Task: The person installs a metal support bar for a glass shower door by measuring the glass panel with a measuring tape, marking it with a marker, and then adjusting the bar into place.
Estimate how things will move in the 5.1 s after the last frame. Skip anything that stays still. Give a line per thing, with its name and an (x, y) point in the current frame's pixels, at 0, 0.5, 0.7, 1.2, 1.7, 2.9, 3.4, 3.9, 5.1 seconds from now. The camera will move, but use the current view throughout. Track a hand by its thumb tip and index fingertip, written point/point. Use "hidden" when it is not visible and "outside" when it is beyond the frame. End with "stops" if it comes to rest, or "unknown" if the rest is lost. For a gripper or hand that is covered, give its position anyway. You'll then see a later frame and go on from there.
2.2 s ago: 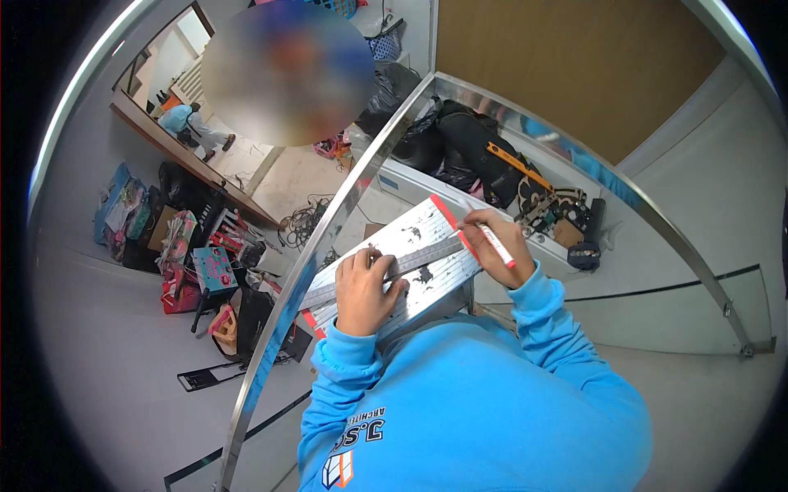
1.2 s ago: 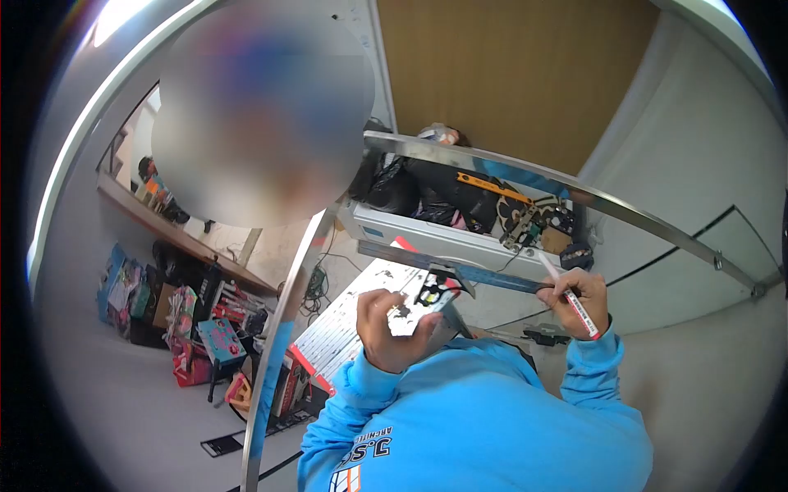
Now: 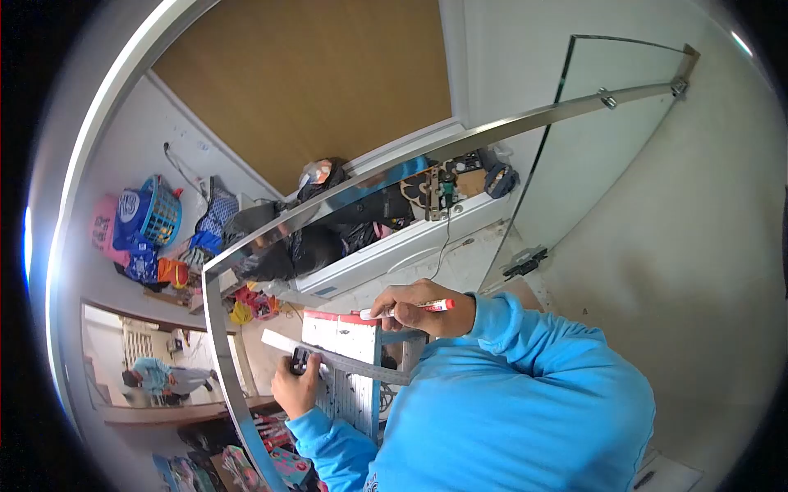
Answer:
steel combination square with black head: (330, 360) (315, 366) (295, 374) (311, 372) (334, 355) (335, 357) (332, 363) (311, 337) (260, 286)
red and white marker: (416, 309) (368, 343) (356, 358) (351, 357) (385, 376) (459, 318) (447, 319) (424, 316) (415, 334)
small translucent marker cap: (368, 315) (327, 379) (327, 383) (326, 390) (326, 395) (329, 402) (322, 403) (316, 404) hidden
left hand: (315, 357)/(297, 363) (335, 374)/(309, 358) (358, 390)/(345, 392) (332, 391)/(322, 395) (336, 389)/(320, 387) (340, 397)/(324, 394) (331, 398)/(318, 400) (333, 405)/(312, 400) (282, 272)/(223, 269)
right hand: (400, 311)/(376, 315) (338, 360)/(343, 365) (334, 391)/(341, 392) (335, 376)/(335, 354) (379, 379)/(369, 363) (437, 349)/(439, 332) (424, 350)/(433, 334) (408, 347)/(416, 321) (380, 345)/(383, 333)

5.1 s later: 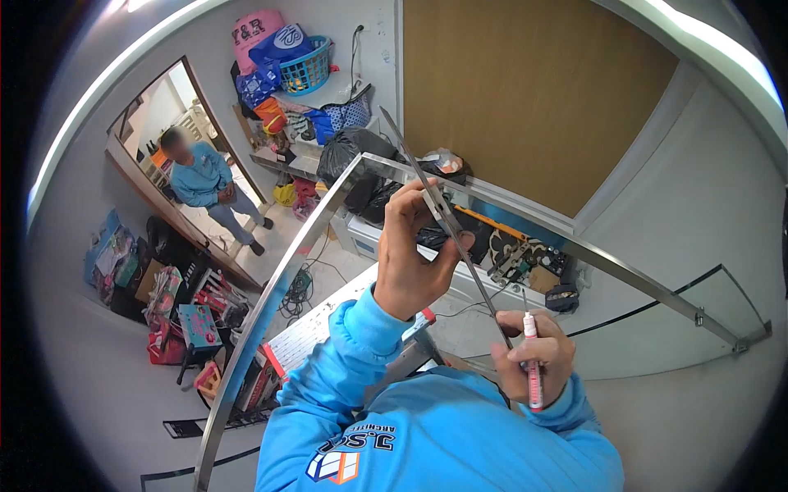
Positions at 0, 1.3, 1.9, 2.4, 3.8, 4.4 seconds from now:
steel combination square with black head: (453, 234) (401, 174) (378, 177) (394, 192) (390, 186) (385, 181)
red and white marker: (533, 363) (432, 110) (413, 125) (413, 133) (419, 142) (406, 116)
left hand: (465, 238)/(432, 190) (376, 181)/(393, 174) (356, 172)/(386, 165) (377, 217)/(385, 227) (379, 132)/(377, 132) (377, 137)/(375, 133)
right hand: (492, 350)/(519, 347) (422, 136)/(410, 111) (405, 147)/(393, 129) (411, 143)/(394, 136) (416, 142)/(391, 137) (386, 134)/(389, 120)

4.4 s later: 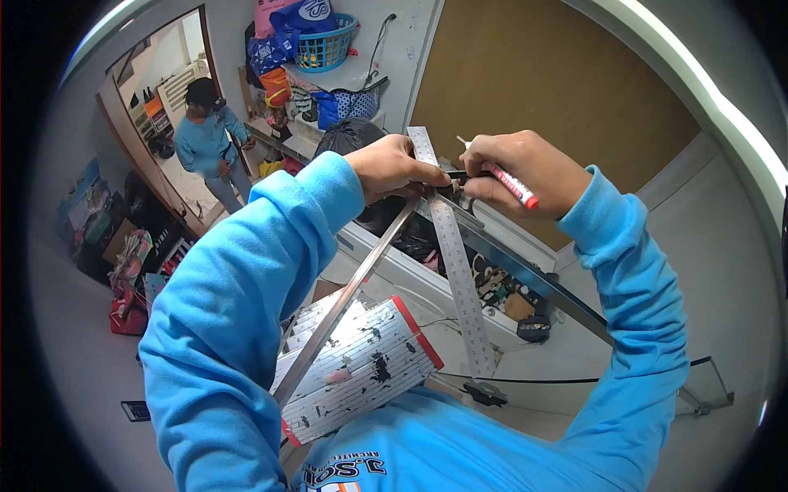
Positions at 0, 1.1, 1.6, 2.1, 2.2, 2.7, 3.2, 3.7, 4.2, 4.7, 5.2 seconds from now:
red and white marker: (502, 177) (486, 180) (492, 172) (514, 180) (510, 180) (477, 188) (467, 188) (465, 188) (465, 186) (483, 166) (537, 184)
right hand: (474, 192)/(476, 172) (441, 185)/(439, 183) (445, 172)/(449, 180) (468, 160)/(470, 191) (461, 173)/(461, 190) (444, 192)/(441, 189) (431, 192)/(433, 189) (429, 192)/(430, 187) (430, 189)/(431, 186) (441, 169)/(447, 183) (506, 156)/(502, 188)

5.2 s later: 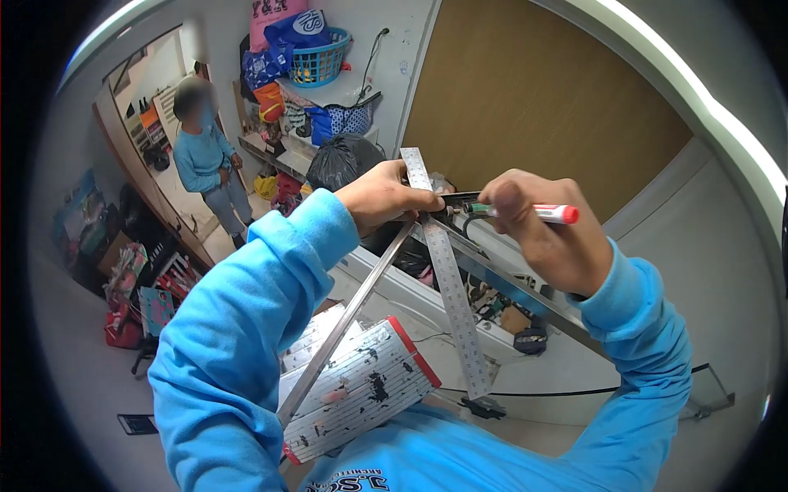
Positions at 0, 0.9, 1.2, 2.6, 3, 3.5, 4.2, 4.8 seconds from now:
steel combination square with black head: (443, 264) (445, 264) (445, 264) (443, 186) (441, 193) (435, 198) (458, 243) (445, 264)
red and white marker: (532, 213) (490, 248) (489, 253) (459, 259) (470, 253) (460, 260) (491, 229) (499, 259)
left hand: (446, 203)/(434, 187) (445, 205)/(431, 189) (446, 205)/(429, 188) (450, 159)/(442, 160) (444, 159)/(438, 160) (444, 167)/(436, 169) (441, 176)/(434, 176) (447, 197)/(432, 186)
right hand: (501, 188)/(496, 215) (466, 239)/(455, 225) (463, 247)/(454, 226) (446, 259)/(434, 239) (454, 259)/(435, 240) (448, 263)/(430, 234) (469, 228)/(461, 205) (477, 245)/(477, 235)

